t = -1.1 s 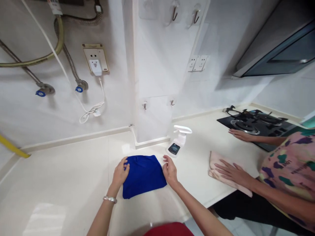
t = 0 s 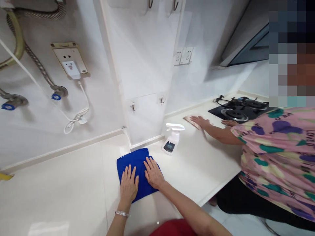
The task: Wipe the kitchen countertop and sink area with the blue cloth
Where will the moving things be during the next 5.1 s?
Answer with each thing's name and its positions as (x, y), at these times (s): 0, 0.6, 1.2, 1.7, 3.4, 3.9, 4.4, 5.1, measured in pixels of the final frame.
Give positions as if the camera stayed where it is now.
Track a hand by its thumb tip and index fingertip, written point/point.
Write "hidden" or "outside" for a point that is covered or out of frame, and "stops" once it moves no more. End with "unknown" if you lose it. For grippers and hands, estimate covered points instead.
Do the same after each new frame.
blue cloth: (138, 173) (152, 191) (147, 166) (146, 160) hidden hidden (111, 172) (115, 150)
left hand: (137, 178)/(136, 168) (151, 194)/(151, 181) (146, 169)/(147, 159) (145, 160)/(145, 151) unknown
right hand: (146, 173)/(144, 163) (165, 190)/(161, 177) (152, 164)/(154, 155) (150, 155)/(151, 148) unknown

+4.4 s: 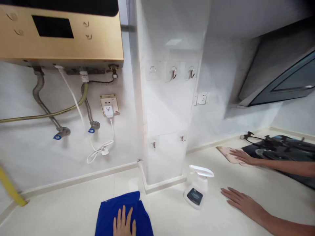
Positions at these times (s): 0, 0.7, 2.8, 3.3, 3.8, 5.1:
blue cloth: (123, 218) (130, 186) (73, 215) (100, 193) (130, 201) outside
left hand: (130, 221)/(131, 208) (138, 181)/(138, 174) (85, 203)/(79, 199) (111, 182)/(103, 181) (141, 202)/(139, 190) outside
right hand: (239, 193)/(228, 178) (232, 195)/(223, 188) (223, 206)/(219, 181) unknown

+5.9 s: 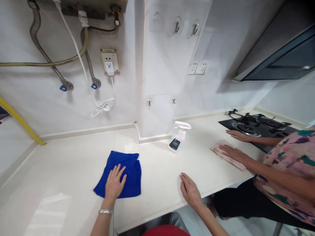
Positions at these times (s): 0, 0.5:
blue cloth: (120, 174) (41, 221)
left hand: (125, 175)/(125, 167) (51, 209)/(44, 205)

